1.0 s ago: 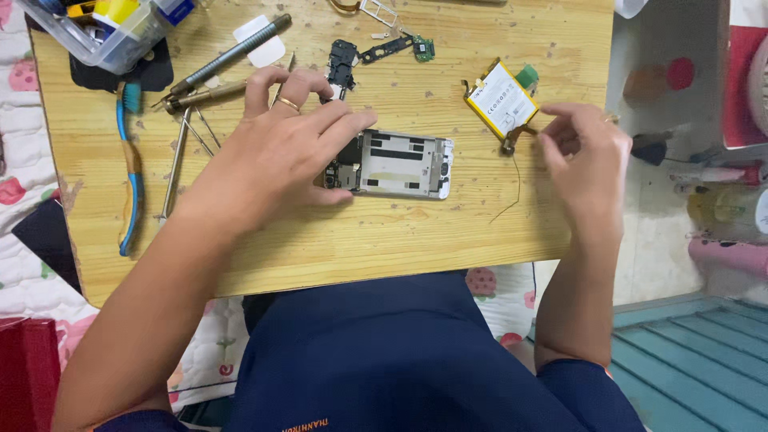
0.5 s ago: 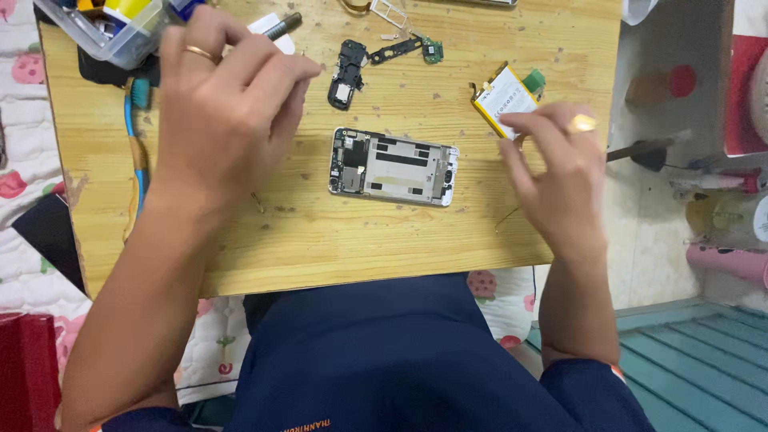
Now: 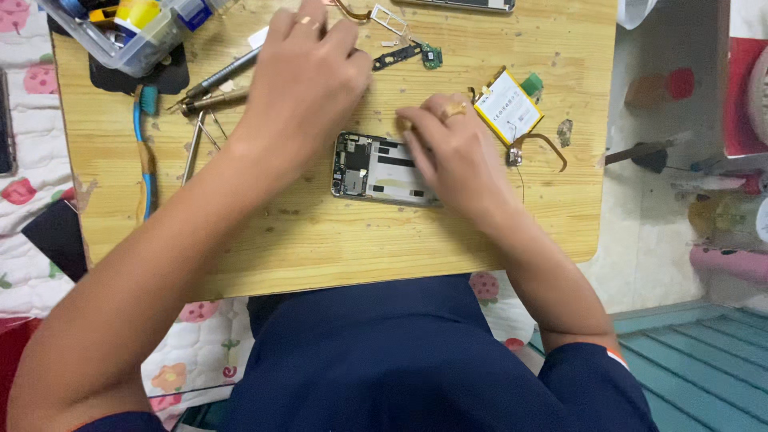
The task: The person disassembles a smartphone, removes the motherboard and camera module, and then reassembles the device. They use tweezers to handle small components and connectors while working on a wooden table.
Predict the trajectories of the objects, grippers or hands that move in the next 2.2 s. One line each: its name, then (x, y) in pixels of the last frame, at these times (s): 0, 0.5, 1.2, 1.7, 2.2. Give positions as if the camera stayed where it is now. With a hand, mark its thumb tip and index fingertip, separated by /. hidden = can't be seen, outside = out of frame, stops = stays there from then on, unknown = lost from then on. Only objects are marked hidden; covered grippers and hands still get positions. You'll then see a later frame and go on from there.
narrow black circuit strip: (397, 56) (403, 61) (386, 125) (410, 107) (405, 122)
left hand: (351, 68)/(343, 69) (333, 52)/(362, 75) (390, 102)/(380, 109) (405, 162)/(410, 68) (392, 124)/(389, 120)
right hand: (406, 128)/(401, 111) (431, 105)/(419, 99) (386, 140)/(395, 137) (406, 123)/(410, 130) (419, 111)/(415, 111)

